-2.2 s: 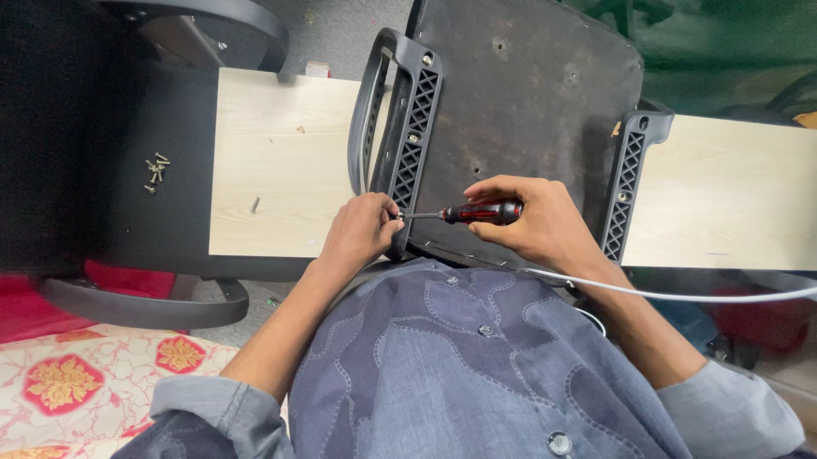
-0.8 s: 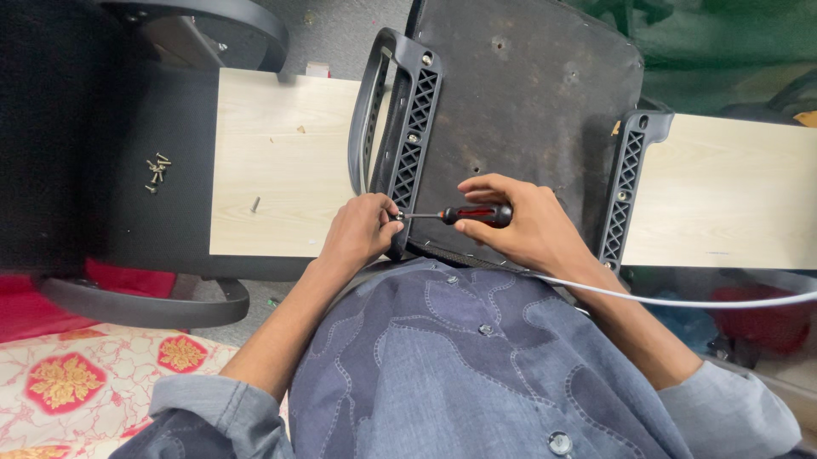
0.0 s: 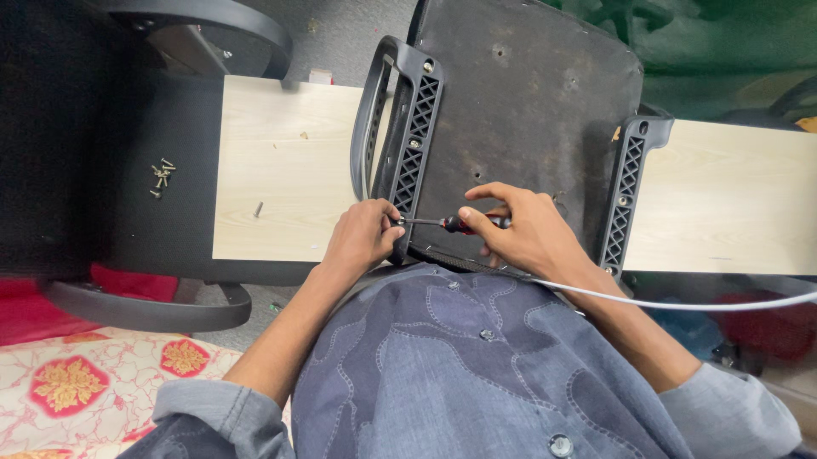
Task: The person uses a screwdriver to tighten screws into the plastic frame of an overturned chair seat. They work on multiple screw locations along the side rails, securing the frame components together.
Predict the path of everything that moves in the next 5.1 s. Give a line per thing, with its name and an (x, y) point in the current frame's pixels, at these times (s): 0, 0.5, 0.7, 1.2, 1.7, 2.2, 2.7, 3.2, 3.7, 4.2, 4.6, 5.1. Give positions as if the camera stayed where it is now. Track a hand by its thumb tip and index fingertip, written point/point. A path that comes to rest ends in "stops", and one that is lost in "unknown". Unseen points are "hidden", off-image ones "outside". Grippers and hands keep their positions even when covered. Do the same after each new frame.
red and black screwdriver: (460, 223) (460, 225) (460, 225) (463, 220) (474, 217) (454, 221) (470, 226) (475, 227) (465, 223) (467, 231) (472, 236) (473, 239)
right hand: (469, 220)/(475, 204) (464, 228)/(475, 190) (471, 226)/(471, 202) (475, 230)/(471, 200) (483, 226)/(484, 201) (463, 232)/(460, 208) (489, 230)/(479, 219) (493, 234)/(488, 221) (478, 230)/(470, 215) (487, 242)/(478, 224) (489, 249)/(482, 228) (489, 249)/(481, 235)

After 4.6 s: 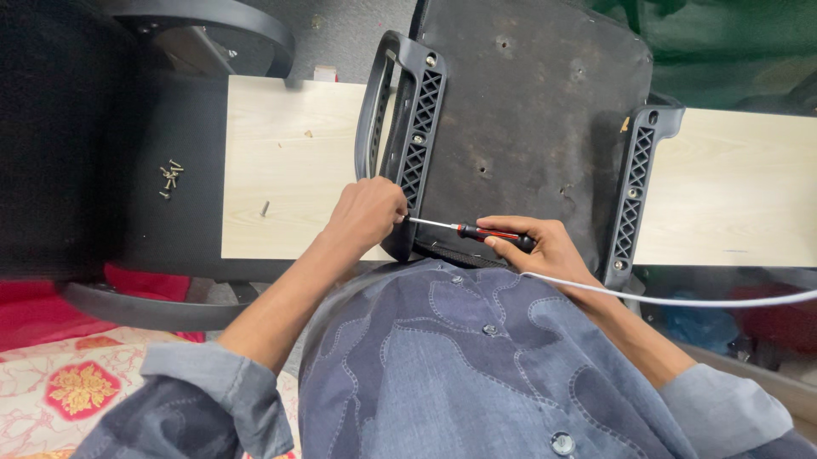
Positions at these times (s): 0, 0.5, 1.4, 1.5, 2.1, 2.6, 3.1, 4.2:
red and black screwdriver: (474, 232) (475, 235) (481, 232) (480, 233) (489, 217) (486, 203) (495, 233) (505, 221)
silver screw: hidden hidden hidden hidden hidden (303, 199) (296, 216) (256, 171)
left hand: (395, 216)/(396, 216) (399, 221)/(394, 212) (403, 226)/(402, 214) (406, 226)/(402, 214) (405, 210)/(401, 205) (318, 210)/(312, 204) (290, 223)/(289, 225) (423, 152)/(394, 131)
right hand: (491, 245)/(484, 224) (491, 245)/(483, 231) (499, 243)/(490, 227) (496, 244)/(488, 226) (515, 227)/(505, 212) (514, 214)/(507, 203) (520, 243)/(514, 234) (536, 233)/(522, 226)

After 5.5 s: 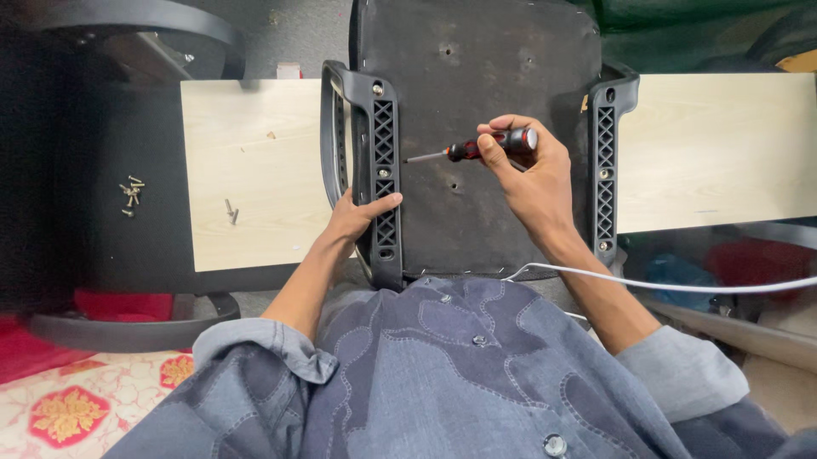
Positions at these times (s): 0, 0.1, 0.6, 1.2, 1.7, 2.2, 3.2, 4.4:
red and black screwdriver: (470, 150) (472, 146) (437, 72) (411, 51) (411, 52) (409, 47) (402, 57) (406, 73)
black chair seat with armrests: (488, 143) (489, 144) (484, 163) stops
silver screw: (378, 89) (378, 89) (378, 89) (375, 97) (376, 100) (376, 99) (376, 101) (391, 104)
left hand: (398, 200)/(385, 185) (399, 206)/(386, 189) (408, 224)/(365, 166) (393, 141)/(368, 130) (394, 145)/(368, 130) (394, 145)/(369, 131) (395, 147)/(371, 131) (397, 151)/(362, 135)
right hand: (483, 140)/(490, 126) (485, 134)/(492, 124) (426, 68)/(444, 54) (402, 38)/(417, 21) (401, 42)/(414, 20) (395, 43)/(408, 15) (397, 73)/(394, 48) (413, 70)/(411, 40)

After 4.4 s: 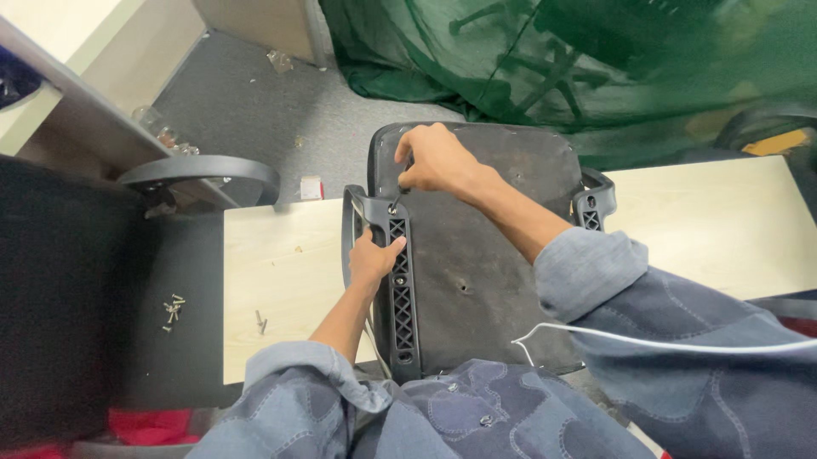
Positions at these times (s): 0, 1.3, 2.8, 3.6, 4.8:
right hand: (408, 182)/(405, 161) (408, 177)/(411, 165) (405, 191)/(395, 170) (399, 189)/(416, 177) (405, 190)/(394, 169)

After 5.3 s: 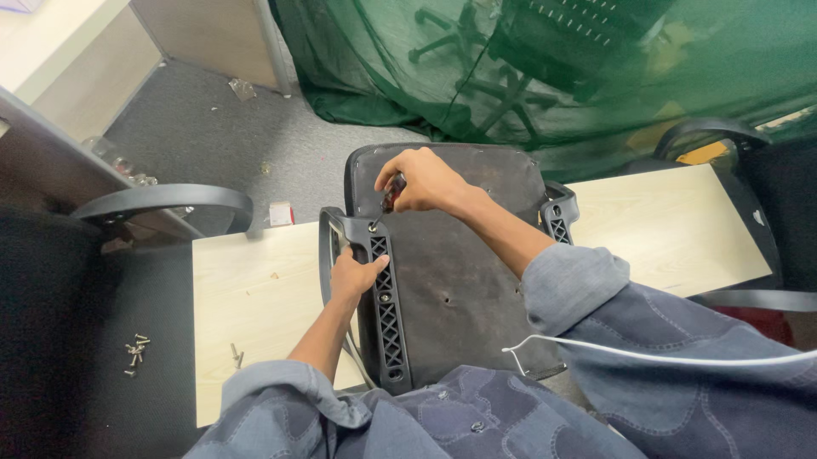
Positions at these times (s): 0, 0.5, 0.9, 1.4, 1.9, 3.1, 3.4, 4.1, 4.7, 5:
red and black screwdriver: (391, 195) (391, 198) (395, 207) (394, 203) (437, 244) (449, 287) stops
left hand: (386, 260)/(354, 250) (387, 260)/(356, 251) (390, 262)/(364, 252) (390, 262)/(358, 252) (379, 234)/(377, 230) (383, 221)/(382, 225) (385, 223)/(384, 226) (376, 223)/(380, 225) (379, 226)/(382, 225) (380, 235)/(381, 227)
right hand: (395, 206)/(379, 188) (391, 206)/(385, 186) (395, 197)/(399, 191) (397, 215)/(390, 190) (446, 247)/(449, 239) (465, 293)/(459, 292) stops

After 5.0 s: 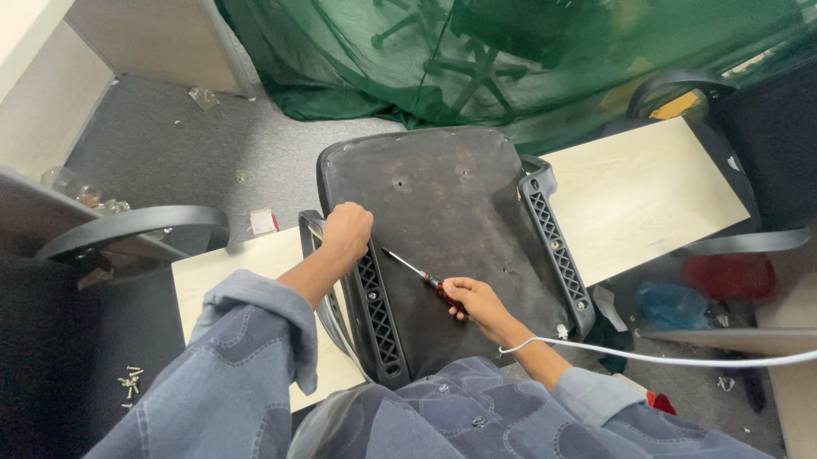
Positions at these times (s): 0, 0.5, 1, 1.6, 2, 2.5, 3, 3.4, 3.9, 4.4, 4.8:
red and black screwdriver: (431, 282) (434, 255) (385, 179) (354, 189) (354, 188) (351, 186) (356, 195) (354, 190) (356, 196) stops
left hand: (356, 240)/(356, 233) (354, 245)/(339, 222) (370, 269)/(361, 275) (376, 267)/(359, 280) (376, 265)/(368, 278) (375, 268)/(366, 275) (376, 265)/(366, 271) (376, 264)/(362, 267) (374, 264)/(369, 259) (368, 234)/(354, 236) (372, 235)/(359, 234)
right hand: (447, 285)/(440, 288) (448, 267)/(453, 254) (382, 170)/(393, 153) (344, 185)/(354, 175) (343, 186)/(353, 176) (347, 187)/(350, 163) (339, 181)/(350, 184) (365, 188)/(345, 202) (358, 198)/(369, 191) (360, 190)/(351, 192) (362, 216)/(324, 191)

